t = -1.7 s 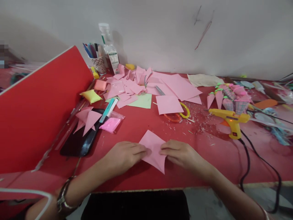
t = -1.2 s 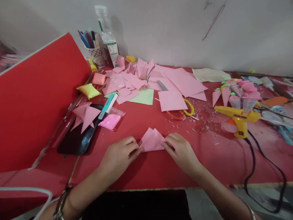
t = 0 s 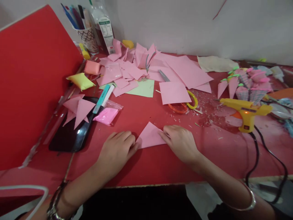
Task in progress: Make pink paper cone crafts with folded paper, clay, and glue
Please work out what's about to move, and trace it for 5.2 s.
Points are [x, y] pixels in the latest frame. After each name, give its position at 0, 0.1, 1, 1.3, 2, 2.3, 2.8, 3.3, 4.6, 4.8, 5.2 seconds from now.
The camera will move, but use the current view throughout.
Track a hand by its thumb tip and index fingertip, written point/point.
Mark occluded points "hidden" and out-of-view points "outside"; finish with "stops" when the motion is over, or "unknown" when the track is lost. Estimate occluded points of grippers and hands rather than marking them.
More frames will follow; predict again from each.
pink paper square: [150, 137] [150, 137] [150, 138] [147, 137] [152, 138] [152, 137] [155, 137] [158, 130] [155, 135] [150, 140] [153, 138]
left hand: [138, 140]/[130, 148] [139, 141]/[130, 148] [132, 149]/[149, 137] [131, 149]/[146, 134] [131, 149]/[147, 134] [131, 149]/[146, 139] [145, 147]/[150, 131] [157, 134]/[157, 127] [141, 133]/[131, 146] [145, 134]/[138, 145] [133, 137]/[125, 152]
right hand: [159, 130]/[168, 139] [159, 129]/[168, 139] [159, 130]/[166, 138] [153, 141]/[147, 137] [171, 151]/[164, 144] [185, 150]/[179, 142] [165, 146]/[158, 131] [165, 135]/[166, 135] [168, 123]/[163, 123] [156, 133]/[155, 138] [179, 121]/[177, 127]

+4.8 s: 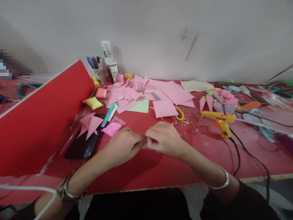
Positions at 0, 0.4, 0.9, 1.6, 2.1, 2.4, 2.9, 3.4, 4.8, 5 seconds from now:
pink paper square: [146, 144] [148, 143] [149, 149] [154, 128] [146, 126] [144, 127] [151, 123] [146, 123] stops
left hand: [142, 139]/[137, 148] [133, 142]/[127, 154] [139, 138]/[138, 143] [127, 127]/[129, 127] [145, 135]/[150, 132] [140, 134]/[140, 137] [138, 125]/[135, 135] [133, 123]/[125, 133] [144, 130]/[144, 137] [145, 131]/[144, 138]
right hand: [149, 137]/[150, 142] [167, 128]/[167, 134] [145, 138]/[150, 138] [159, 122]/[162, 128] [151, 123]/[147, 125] [143, 140]/[148, 112] [161, 120]/[157, 118] [163, 126]/[150, 118] [148, 131]/[150, 135] [148, 132]/[147, 135]

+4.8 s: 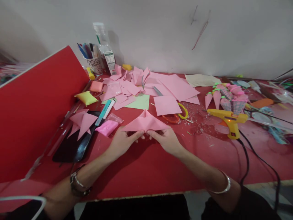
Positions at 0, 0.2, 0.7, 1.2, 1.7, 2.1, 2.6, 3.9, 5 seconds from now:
pink paper square: [146, 123] [146, 124] [145, 133] [144, 139] [140, 133] [139, 131] [135, 135] [138, 133] [141, 128]
left hand: [143, 131]/[142, 138] [144, 132]/[143, 140] [145, 144]/[150, 139] [148, 142]/[151, 145] [145, 135]/[146, 144] [140, 130]/[133, 142] [142, 135]/[144, 135] [144, 134]/[136, 147] [142, 131]/[132, 143]
right hand: [147, 131]/[150, 137] [147, 133]/[147, 136] [146, 138]/[142, 140] [143, 146]/[139, 144] [147, 134]/[151, 138] [147, 133]/[148, 145] [144, 139]/[149, 149] [145, 137]/[152, 150] [150, 137]/[144, 132]

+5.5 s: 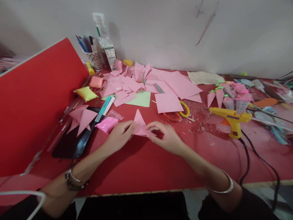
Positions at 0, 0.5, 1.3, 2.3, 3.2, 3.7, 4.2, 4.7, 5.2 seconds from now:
pink paper square: [140, 125] [147, 137] [149, 132] [146, 128] [146, 127] [147, 126] [143, 121] [139, 119] [135, 119]
pink paper square: [168, 103] [168, 103] [168, 103] [168, 103] [168, 103] [168, 103] [168, 103] [164, 103] [153, 133]
left hand: [138, 124]/[131, 134] [142, 130]/[135, 141] [146, 133]/[135, 145] [142, 135]/[145, 146] [146, 135]/[144, 145] [145, 132]/[135, 147] [140, 129]/[133, 142] [136, 125]/[128, 136] [144, 138]/[141, 128]
right hand: [147, 136]/[146, 132] [147, 134]/[147, 137] [150, 129]/[155, 128] [148, 131]/[152, 134] [147, 133]/[146, 142] [150, 130]/[150, 140] [152, 125]/[151, 126] [165, 110]/[163, 104] [162, 138]/[155, 135]

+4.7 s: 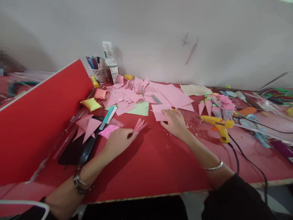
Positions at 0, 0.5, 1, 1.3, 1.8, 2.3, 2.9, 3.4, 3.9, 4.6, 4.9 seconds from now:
pink paper square: [161, 112] [153, 138] [153, 153] [150, 152] [148, 150] [146, 149] stops
left hand: [137, 132]/[130, 142] [145, 143]/[142, 134] [140, 150]/[143, 153] [143, 158]/[144, 162] [138, 159]/[137, 161] [139, 155]/[132, 162] [135, 153]/[131, 159] [131, 151]/[132, 149] [129, 159]/[140, 146] stops
right hand: [163, 119]/[160, 113] [161, 143]/[154, 141] [170, 151]/[159, 150] [161, 161]/[156, 156] [159, 156]/[159, 161] [155, 148]/[159, 156] [154, 147]/[160, 153] [155, 146]/[160, 152] [155, 146]/[160, 153] [137, 172]/[132, 162] [148, 174]/[142, 161]

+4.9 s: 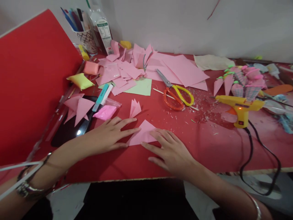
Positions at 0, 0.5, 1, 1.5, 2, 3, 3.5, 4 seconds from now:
pink paper square: [146, 134] [147, 134] [150, 132] [152, 142] [145, 152] [142, 139] [142, 140] [144, 134]
left hand: [126, 143]/[139, 129] [125, 142]/[139, 130] [133, 143]/[139, 127] [133, 136]/[135, 141] [129, 133]/[134, 142] [135, 146]/[131, 140] [120, 150]/[127, 142] [131, 152]/[131, 154]
right hand: [148, 158]/[142, 145] [175, 152]/[166, 141] [162, 146]/[163, 128] [164, 154]/[153, 141] [161, 146]/[155, 145] [148, 142]/[153, 141] [163, 139]/[161, 141] [158, 140]/[151, 141]

